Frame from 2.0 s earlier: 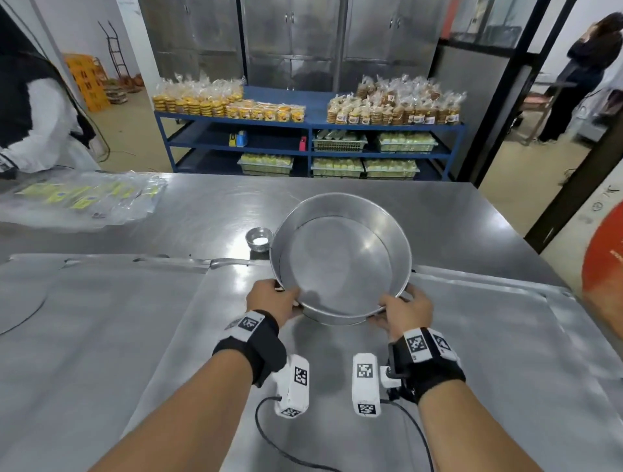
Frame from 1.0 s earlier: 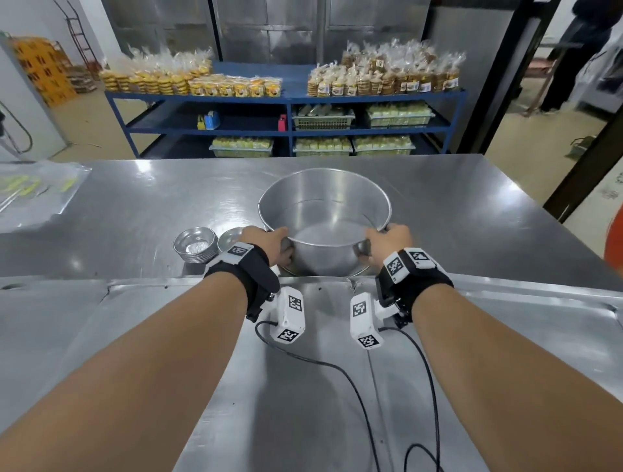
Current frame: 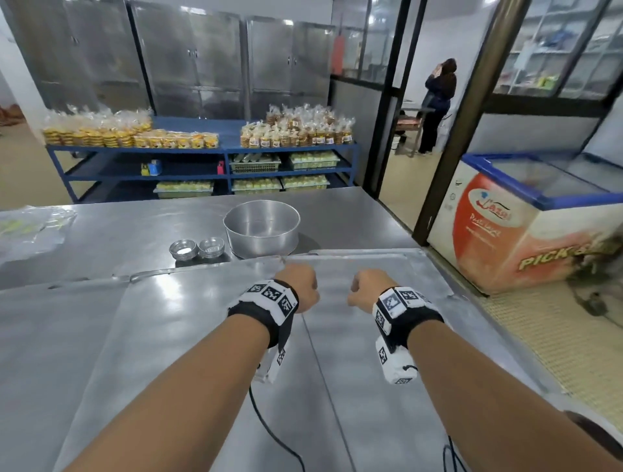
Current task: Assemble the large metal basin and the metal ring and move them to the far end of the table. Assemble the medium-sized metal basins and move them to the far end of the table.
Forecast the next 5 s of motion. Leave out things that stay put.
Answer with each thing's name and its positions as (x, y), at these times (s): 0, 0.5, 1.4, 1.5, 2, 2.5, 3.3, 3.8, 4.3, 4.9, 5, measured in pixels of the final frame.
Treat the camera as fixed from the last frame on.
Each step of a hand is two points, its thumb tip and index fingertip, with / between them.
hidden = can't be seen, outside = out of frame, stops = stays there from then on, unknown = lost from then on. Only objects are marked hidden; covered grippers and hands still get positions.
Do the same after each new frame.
medium metal basin with open bottom: (589, 428) (589, 428) outside (620, 459) (467, 421) (314, 470) outside outside outside stops
left hand: (314, 291)/(309, 290) (488, 383)/(477, 368) (570, 435)/(526, 402) (558, 427)/(511, 392) (400, 345)/(379, 374) (270, 431)/(242, 422) outside outside outside outside outside
right hand: (350, 299)/(355, 294) (534, 397)/(537, 380) (612, 440)/(618, 445) (594, 426)/(594, 423) (460, 398)/(467, 359) (346, 420)/(340, 416) outside outside outside/(209, 460) outside outside

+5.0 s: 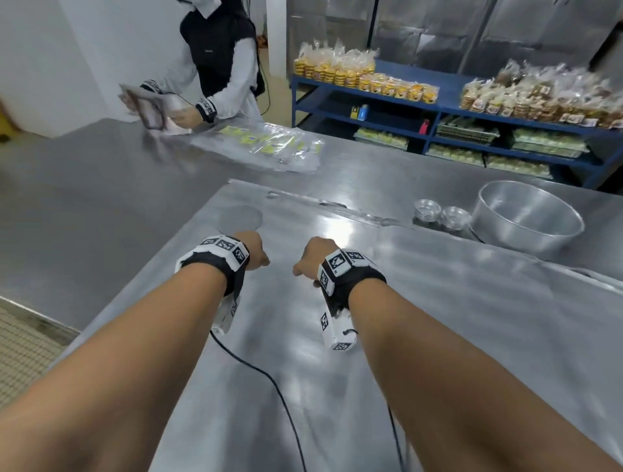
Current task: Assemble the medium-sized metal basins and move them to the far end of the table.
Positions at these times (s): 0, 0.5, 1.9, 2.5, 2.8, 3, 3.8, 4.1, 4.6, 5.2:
medium metal basin with open bottom: outside outside outside outside outside outside outside outside outside (593, 393)
flat round metal base disc: (239, 219) (242, 218) (308, 193) (503, 334) (553, 447) outside outside outside outside (577, 376)
left hand: (268, 264)/(256, 263) (245, 232)/(228, 224) (298, 188)/(280, 166) (504, 356)/(480, 294) outside/(539, 401) outside/(538, 444) outside outside/(502, 454) (489, 447)/(483, 439) (523, 344)/(521, 329)
right hand: (294, 272)/(305, 270) (252, 233)/(262, 229) (327, 196)/(341, 180) (543, 330)/(556, 296) (597, 440)/(602, 409) outside/(597, 468) outside outside outside outside

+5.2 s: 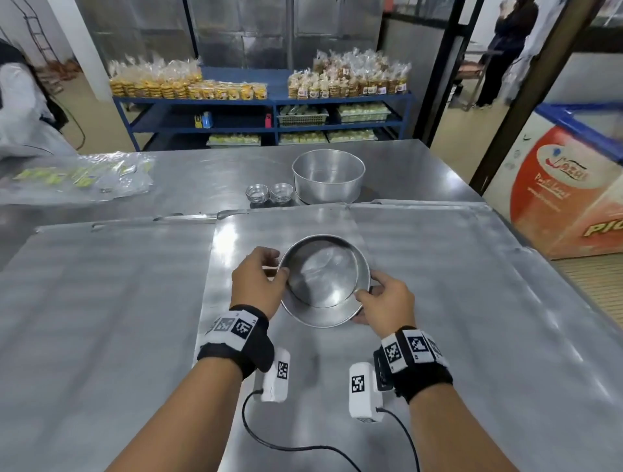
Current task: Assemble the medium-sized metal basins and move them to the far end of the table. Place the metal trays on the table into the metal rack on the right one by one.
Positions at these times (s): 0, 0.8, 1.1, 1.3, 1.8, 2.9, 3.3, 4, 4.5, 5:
medium metal basin with open bottom: (324, 280) (384, 215) (401, 181) (401, 169) (393, 172) (389, 177) stops
flat round metal base disc: (324, 274) (383, 213) (399, 181) (399, 173) (392, 176) hidden hidden hidden hidden hidden
large flat metal tray: (311, 346) (311, 346) (311, 346) (311, 346) (311, 346) (311, 346) (311, 346) (311, 346) (311, 364) (383, 377)
left hand: (282, 268)/(279, 259) (361, 233)/(362, 233) (390, 195)/(383, 197) (392, 182)/(385, 185) (379, 176)/(376, 182) (381, 203)/(376, 208) (348, 283)/(331, 288) (292, 423)/(273, 379) (260, 432)/(190, 413) unknown
right hand: (362, 297)/(358, 272) (403, 237)/(410, 225) (413, 202)/(417, 193) (412, 187)/(414, 181) (403, 176)/(402, 181) (395, 199)/(400, 201) (378, 279)/(382, 272) (373, 402)/(390, 375) (376, 406)/(428, 364) (431, 417)/(480, 389)

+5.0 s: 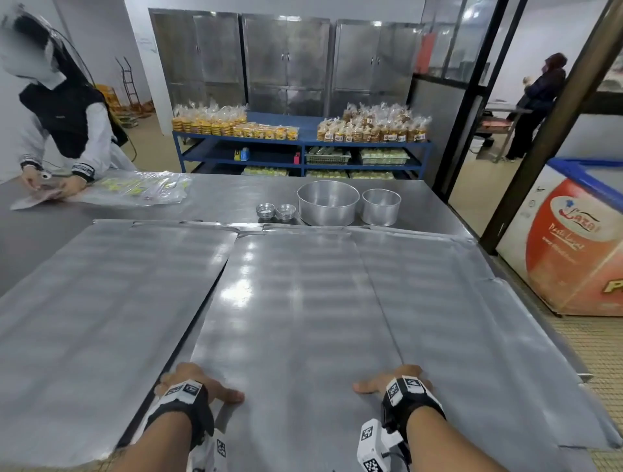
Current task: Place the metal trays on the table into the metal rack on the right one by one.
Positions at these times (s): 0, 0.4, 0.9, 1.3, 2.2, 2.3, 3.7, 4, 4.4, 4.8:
large flat metal tray: (300, 326) (338, 332) (388, 330) (400, 327) (397, 326) (394, 327) (361, 411) (361, 413) (359, 418) (356, 426)
right hand: (353, 386)/(410, 379) (411, 406)/(479, 404) (475, 419)/(545, 424) (493, 411)/(550, 410) (488, 403)/(531, 396) (484, 406)/(531, 401) outside outside outside outside

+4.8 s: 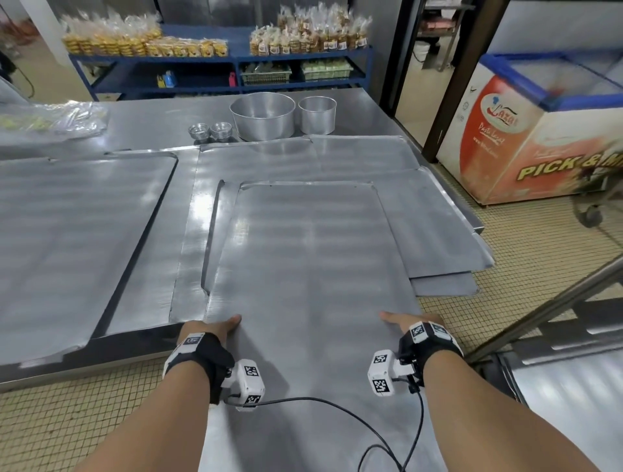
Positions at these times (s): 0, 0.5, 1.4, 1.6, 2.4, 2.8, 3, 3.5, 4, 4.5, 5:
large flat metal tray: (310, 300) (319, 313) (265, 331) (266, 380) outside outside outside outside outside outside outside
left hand: (245, 314)/(217, 338) (242, 301)/(217, 313) (247, 272)/(236, 268) (255, 295)/(243, 284) (268, 431)/(260, 392) (344, 419)/(330, 395) (373, 386)/(353, 377) (428, 372)/(411, 351) (497, 374)/(471, 350) (536, 371)/(512, 356) (564, 365)/(532, 341)
right hand: (383, 315)/(411, 324) (404, 322)/(434, 330) (380, 451)/outside outside outside outside outside outside outside outside outside

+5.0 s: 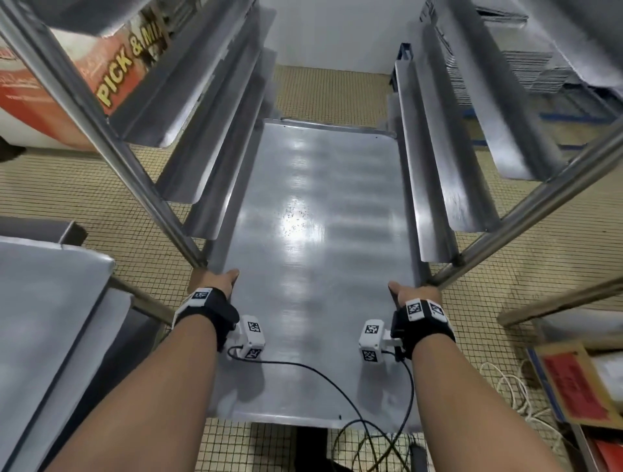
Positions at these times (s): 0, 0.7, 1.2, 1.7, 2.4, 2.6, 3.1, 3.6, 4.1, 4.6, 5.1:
large flat metal tray: (319, 248) (317, 251) (317, 255) (320, 227) (325, 180) (325, 174) (325, 170) (321, 178) (321, 178) hidden hidden
large flat metal tray: (37, 316) (37, 316) (37, 316) (37, 316) (37, 316) (37, 316) (37, 316) (37, 316) (37, 316) outside outside
left hand: (236, 272)/(211, 275) (258, 357)/(231, 309) (238, 414)/(242, 346) (248, 367)/(250, 308) (255, 292)/(264, 246) (260, 285)/(266, 238) (252, 273)/(260, 239) (200, 350)/(198, 337) outside outside outside
right hand: (394, 287)/(412, 295) (370, 355)/(401, 338) (353, 428)/(370, 365) (366, 376)/(369, 324) (365, 300)/(368, 256) (365, 290)/(368, 246) (373, 279)/(367, 240) (331, 315)/(333, 297) (90, 412)/(102, 394) outside outside

